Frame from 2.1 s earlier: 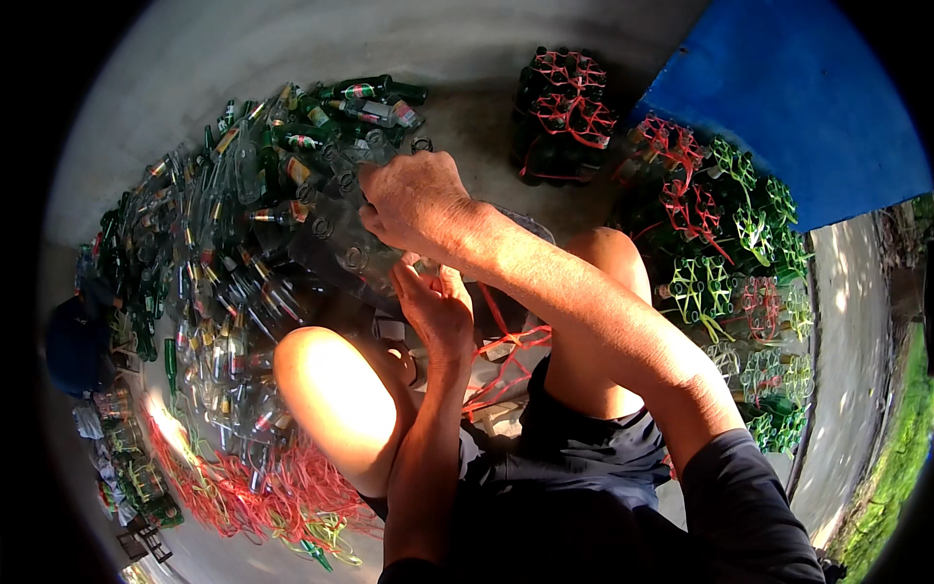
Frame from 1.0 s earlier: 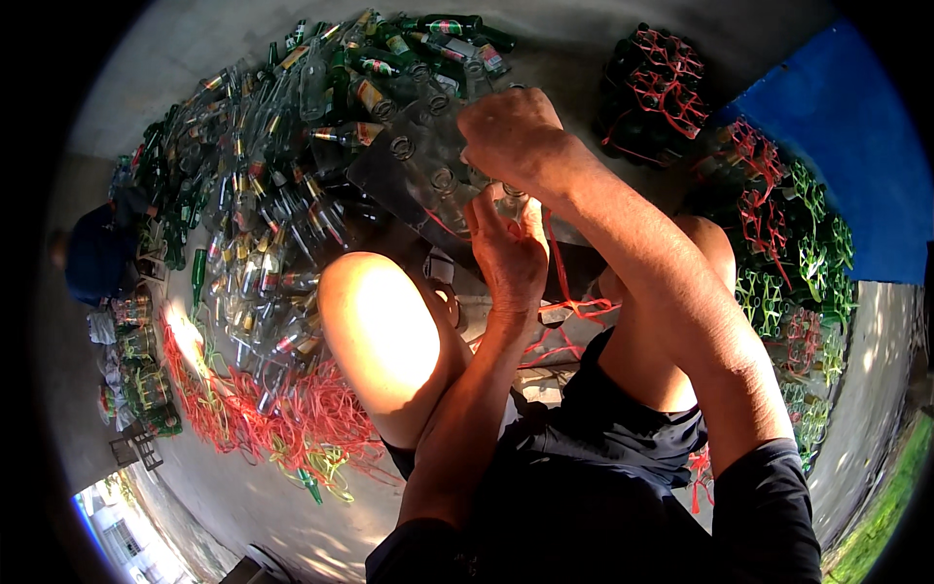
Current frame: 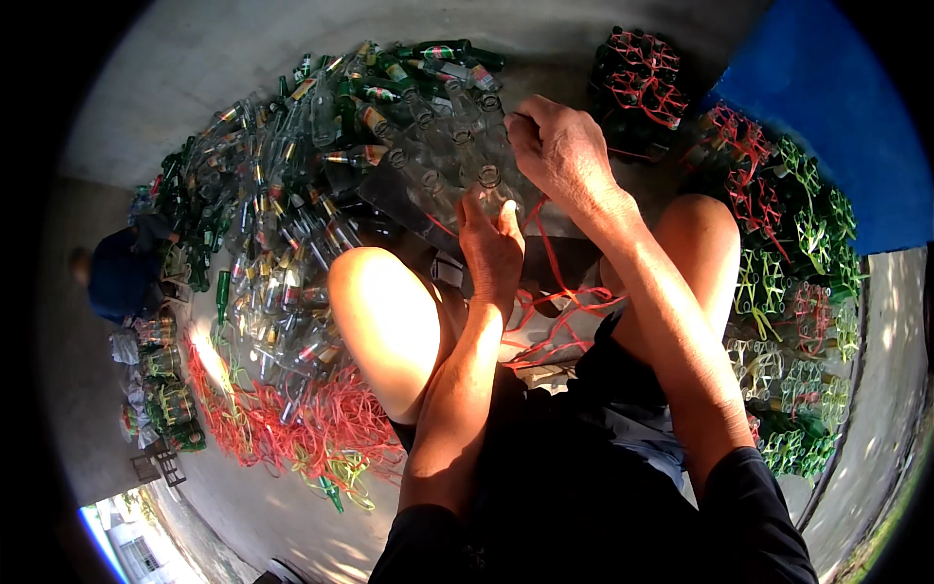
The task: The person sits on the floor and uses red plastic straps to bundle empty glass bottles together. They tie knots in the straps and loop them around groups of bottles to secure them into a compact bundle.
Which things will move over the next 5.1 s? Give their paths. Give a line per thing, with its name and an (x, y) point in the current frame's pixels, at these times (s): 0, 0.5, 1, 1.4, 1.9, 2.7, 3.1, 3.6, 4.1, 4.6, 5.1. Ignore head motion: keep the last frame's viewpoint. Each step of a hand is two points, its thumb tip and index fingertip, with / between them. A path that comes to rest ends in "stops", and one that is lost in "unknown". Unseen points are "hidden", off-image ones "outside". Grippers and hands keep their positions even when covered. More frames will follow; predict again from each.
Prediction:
red plastic strap: (559, 280) (531, 302) (545, 205) (556, 184) (547, 206) (539, 170) (515, 151) (499, 141) (573, 171) (599, 203) (608, 255)
left hand: (513, 205)/(484, 184) (504, 225)/(480, 196) (511, 239)/(490, 219) (522, 231)/(517, 217) (529, 229)/(518, 209) (553, 175)/(501, 144) (536, 153)/(504, 139) (530, 144)/(526, 149) (532, 146)/(513, 137) (529, 149)/(507, 135) (533, 156)/(508, 141)
right hand: (517, 123)/(526, 129) (534, 238)/(535, 240) (565, 203)/(560, 212) (570, 200)/(566, 209) (583, 181)/(584, 188) (548, 145)/(567, 149) (522, 131)/(534, 130) (501, 119)/(507, 116) (520, 110)/(527, 109) (547, 129)/(554, 130) (557, 160)/(562, 157)

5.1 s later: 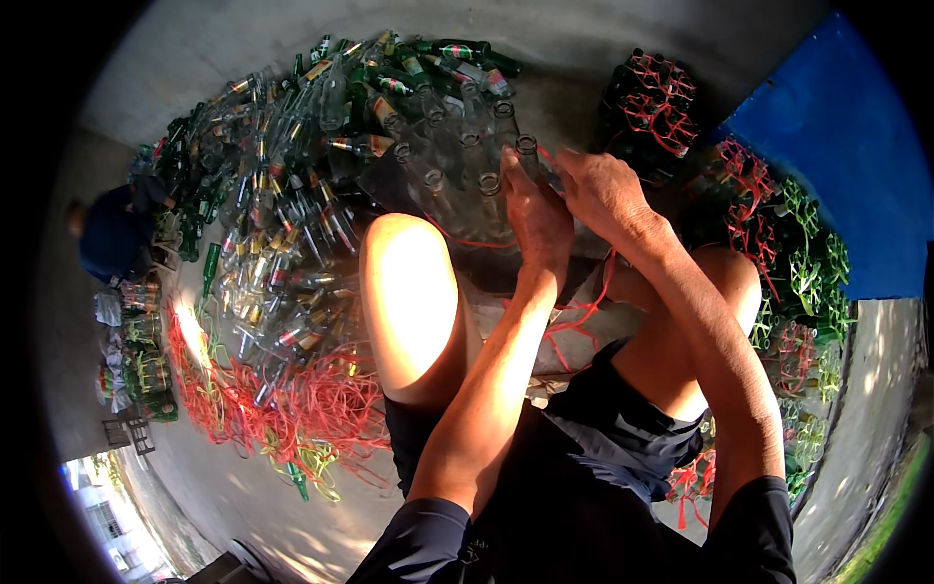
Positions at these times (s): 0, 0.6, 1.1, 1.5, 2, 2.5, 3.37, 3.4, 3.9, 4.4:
red plastic strap: (604, 277) (545, 165) (567, 220) (593, 237) (629, 216) (597, 107) (374, 156) (376, 158) (413, 187) (421, 189)
left hand: (541, 169)/(518, 150) (554, 211)/(563, 179) (556, 215)/(559, 204) (538, 212)/(537, 202) (510, 212)/(521, 204) (492, 214)/(510, 210) (450, 221)/(482, 223) (451, 222)/(482, 223) (455, 216)/(484, 225) (452, 209)/(477, 224)
right hand: (565, 176)/(570, 174) (580, 209)/(581, 204) (601, 249)/(604, 259) (705, 279)/(710, 304) (870, 273)/(843, 267) (826, 76)/(790, 77) (422, 71)/(439, 77) (421, 74)/(439, 79) (455, 73)/(471, 79) (497, 90)/(504, 101)

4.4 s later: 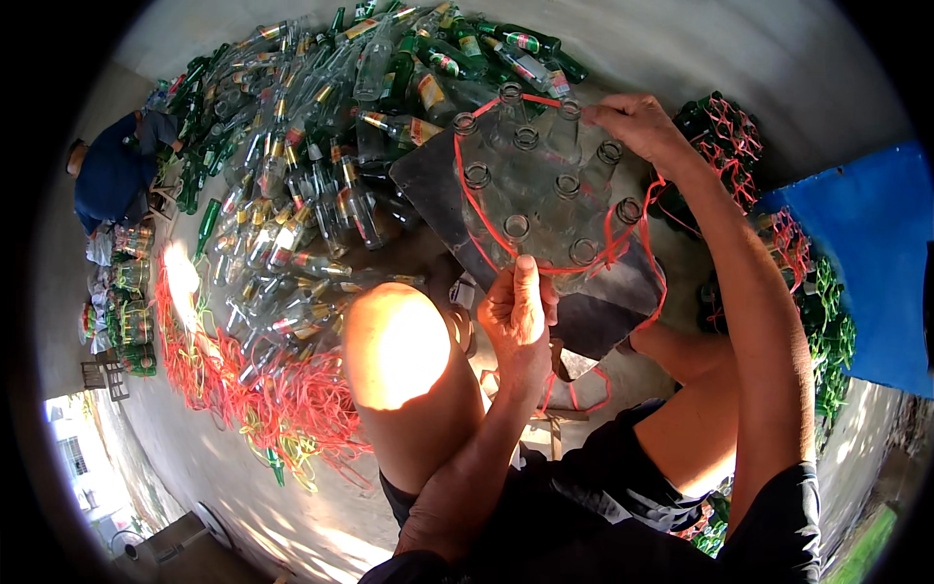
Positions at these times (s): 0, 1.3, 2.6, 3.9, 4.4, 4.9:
red plastic strap: (482, 213) (548, 253) (562, 249) (566, 255) (571, 252) (575, 249)
left hand: (524, 258)/(549, 280) (627, 232)/(603, 206) (603, 249)/(604, 235) (622, 257)/(617, 231) (620, 255)/(605, 220) (617, 253)/(608, 222)
right hand: (590, 112)/(592, 124) (662, 212)/(661, 208) (644, 283)/(649, 277) (621, 226)/(618, 217) (617, 215)/(629, 203) (641, 223)/(652, 224)

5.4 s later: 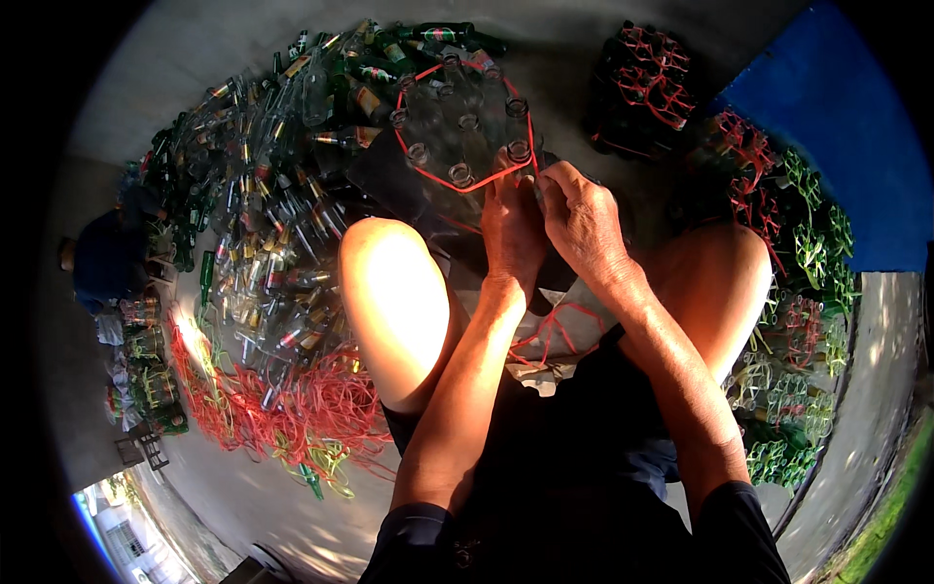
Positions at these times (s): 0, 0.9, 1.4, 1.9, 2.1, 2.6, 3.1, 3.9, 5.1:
red plastic strap: (493, 178) (497, 172) (495, 176) (462, 183) (466, 188) (483, 179) (482, 187) (495, 178) (499, 176)
left hand: (529, 186)/(521, 163) (515, 190)/(523, 198) (504, 186)/(500, 199) (502, 185)/(496, 189) (496, 184)/(487, 188) (505, 182)/(497, 177) (495, 189)/(495, 192) (506, 183)/(517, 190) (509, 174)/(532, 185)
right hand: (547, 183)/(548, 184) (516, 357)/(515, 352) (559, 237)/(542, 225) (527, 178)/(515, 175) (524, 175)/(519, 173) (526, 173)/(527, 166) (506, 166)/(499, 164) (493, 142)/(491, 127) (503, 103)/(505, 99)

